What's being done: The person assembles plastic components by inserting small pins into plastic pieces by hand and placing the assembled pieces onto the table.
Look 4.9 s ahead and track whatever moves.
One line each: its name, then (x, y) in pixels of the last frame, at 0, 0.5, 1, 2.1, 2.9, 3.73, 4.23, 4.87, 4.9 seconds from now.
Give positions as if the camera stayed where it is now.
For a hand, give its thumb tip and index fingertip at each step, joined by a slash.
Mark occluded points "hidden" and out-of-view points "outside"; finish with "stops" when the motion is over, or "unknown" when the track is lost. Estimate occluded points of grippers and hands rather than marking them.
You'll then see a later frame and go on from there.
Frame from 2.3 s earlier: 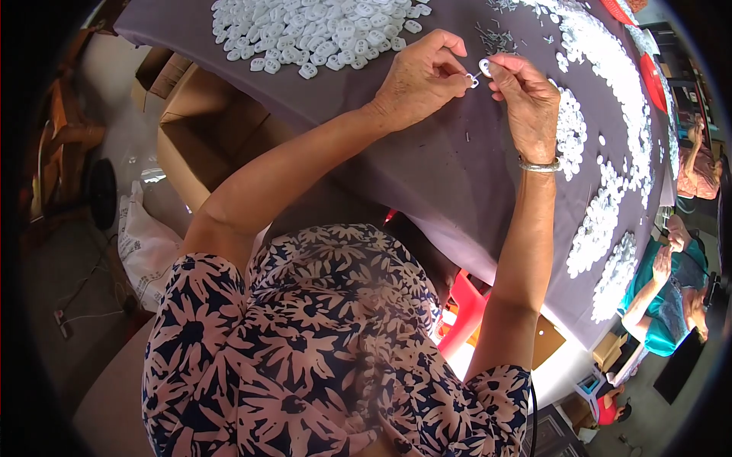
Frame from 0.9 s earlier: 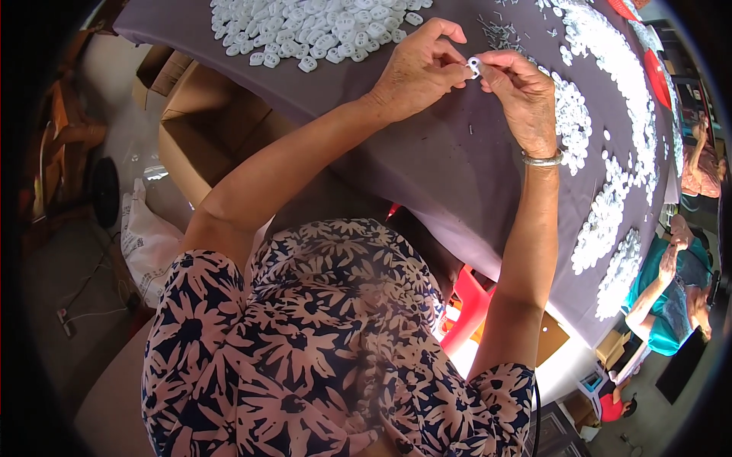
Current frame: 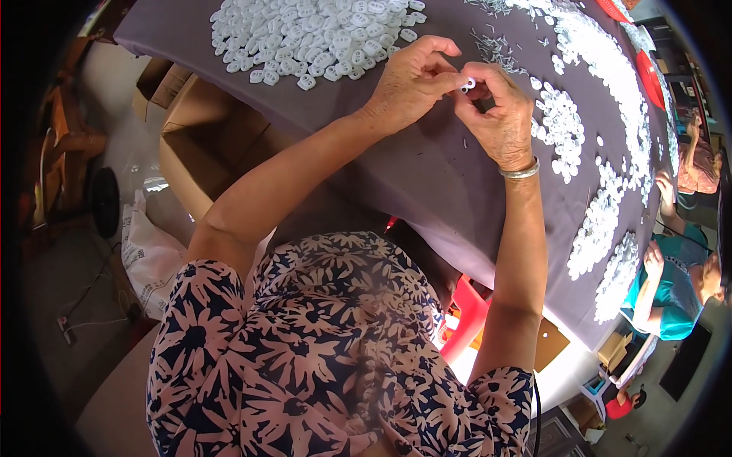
small white plastic insert: hidden hidden hidden (518, 107) (507, 100) (469, 93) (462, 87) (490, 76) (485, 75)
left hand: (463, 79)/(460, 55) (460, 85)/(463, 63) (454, 88)/(473, 70) (407, 15)/(405, 3) (459, 91)/(463, 77) (465, 88)/(472, 59) (459, 79)/(463, 56) (452, 52)/(436, 86) (451, 53)/(437, 84)
right hand: (462, 91)/(467, 71) (450, 96)/(468, 84) (445, 98)/(464, 101) (576, 84)/(572, 85) (509, 103)/(515, 104) (476, 90)/(471, 77) (462, 89)/(459, 72) (493, 75)/(490, 81) (488, 76)/(486, 82)

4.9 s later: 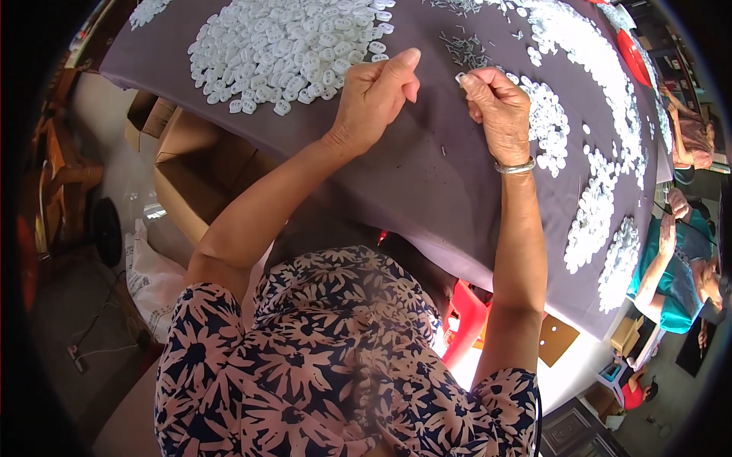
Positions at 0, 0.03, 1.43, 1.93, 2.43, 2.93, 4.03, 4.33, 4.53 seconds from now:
small white plastic insert: (461, 78) (457, 78) (432, 94) (436, 96) (437, 97) (438, 96) (431, 89) (421, 82) (428, 85)
left hand: (417, 60)/(407, 96) (416, 61)/(407, 94) (429, 93)/(428, 65) (433, 95)/(430, 64) (433, 97)/(431, 65) (434, 96)/(431, 64) (428, 91)/(417, 62) (417, 87)/(407, 72) (423, 87)/(414, 66)
right hand: (464, 77)/(463, 83) (460, 78)/(459, 84) (493, 70)/(490, 67) (473, 69)/(478, 65) (459, 78)/(453, 77) (448, 85)/(443, 81) (435, 79)/(437, 78) (430, 74)/(434, 75) (438, 75)/(441, 75)

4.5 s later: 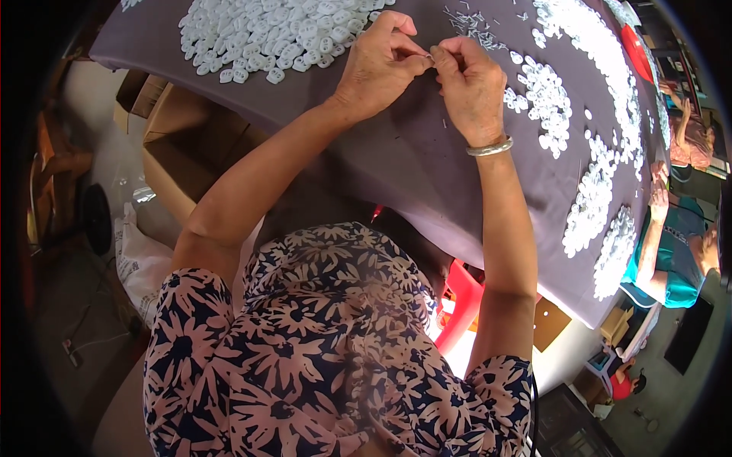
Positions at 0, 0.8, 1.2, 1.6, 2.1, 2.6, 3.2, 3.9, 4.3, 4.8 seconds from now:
white oval plastic shell: hidden hidden hidden hidden (468, 64) (468, 64) (468, 64) (463, 67) (473, 53) (481, 76)
white oval plastic shell: hidden hidden hidden hidden (503, 77) (489, 68) hidden hidden hidden hidden
right hand: (441, 48)/(443, 48) (524, 99)/(521, 93) (520, 105)/(522, 93) (517, 108)/(524, 104) (502, 71)/(501, 70) (492, 68)/(487, 60) (510, 69)/(510, 62) (471, 72)/(476, 63) (473, 64)/(475, 53) (488, 77)/(489, 73)

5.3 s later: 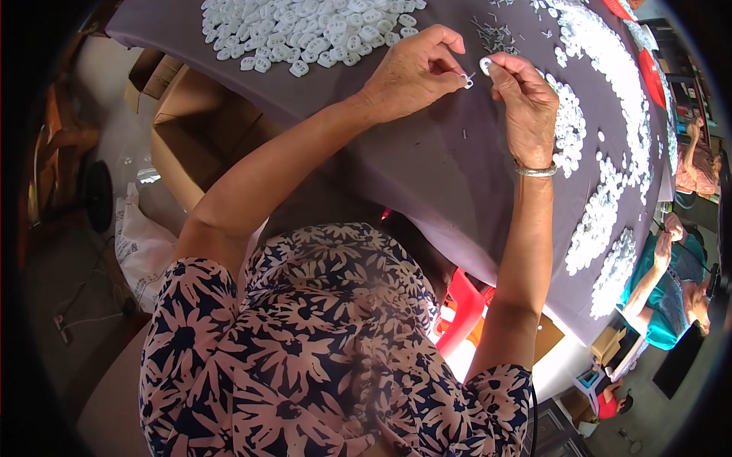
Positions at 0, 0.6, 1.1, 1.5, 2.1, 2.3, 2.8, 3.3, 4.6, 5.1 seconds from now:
white oval plastic shell: (486, 66) (473, 73) (468, 78) (464, 79) (473, 79) (475, 80) (471, 92) hidden hidden (474, 94)
left hand: (461, 83)/(459, 57) (460, 83)/(461, 58) (462, 80)/(461, 56) (463, 77)/(459, 51) (459, 81)/(465, 58) (463, 79)/(470, 59) (461, 83)/(473, 66) (453, 81)/(479, 77) (462, 87)/(473, 74) (463, 87)/(479, 74)
right hand: (492, 69)/(489, 59) (484, 75)/(483, 64) (482, 75)/(478, 65) (475, 77)/(471, 68) (461, 91)/(471, 77) (460, 89)/(471, 75) (448, 95)/(467, 79) (449, 93)/(463, 91) (450, 92)/(471, 90) (452, 95)/(474, 96)

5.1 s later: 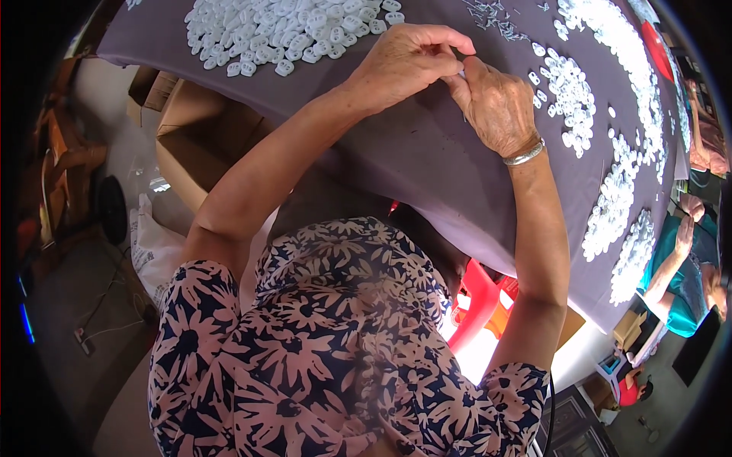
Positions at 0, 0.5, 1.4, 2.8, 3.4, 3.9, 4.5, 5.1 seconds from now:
white oval plastic shell: (461, 72) (455, 77) hidden (481, 55) hidden hidden hidden hidden
small white plastic insert: hidden hidden hidden hidden hidden (522, 89) (522, 90) (485, 74)
left hand: (457, 68)/(473, 53) (452, 70)/(471, 56) (484, 40)/(497, 56) (475, 55)/(477, 46) outside (421, 11)/(415, 43) (460, 46)/(437, 72) (459, 59)/(462, 35)
right hand: (448, 77)/(471, 76) (445, 79)/(466, 82) (462, 64)/(452, 71) (466, 61)/(485, 58) (515, 46)/(521, 70) (589, 59)/(578, 100) (527, 89)/(529, 82) (492, 67)/(493, 64)

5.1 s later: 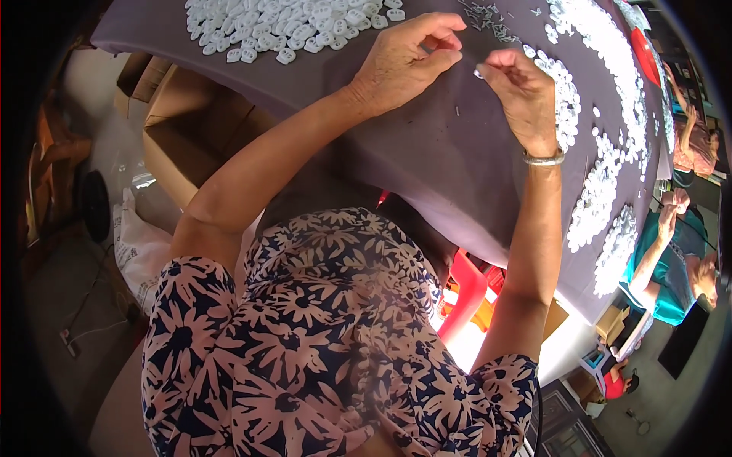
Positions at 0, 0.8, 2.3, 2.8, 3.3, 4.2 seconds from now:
small white plastic insert: (479, 73) (458, 53) (457, 60) (457, 54) (463, 65) (457, 64)
small metal pin: (456, 111) (456, 111) (456, 111) hidden hidden (461, 64)
left hand: (456, 58)/(460, 35) (447, 55)/(455, 50) (450, 58)/(460, 38) (452, 57)/(455, 32) (457, 65)/(461, 40) (454, 66)/(453, 38)
right hand: (485, 67)/(486, 64) (472, 57)/(466, 60) (464, 64)/(456, 66) (457, 113)/(467, 115) (489, 62)/(483, 55) (465, 56)/(461, 55)

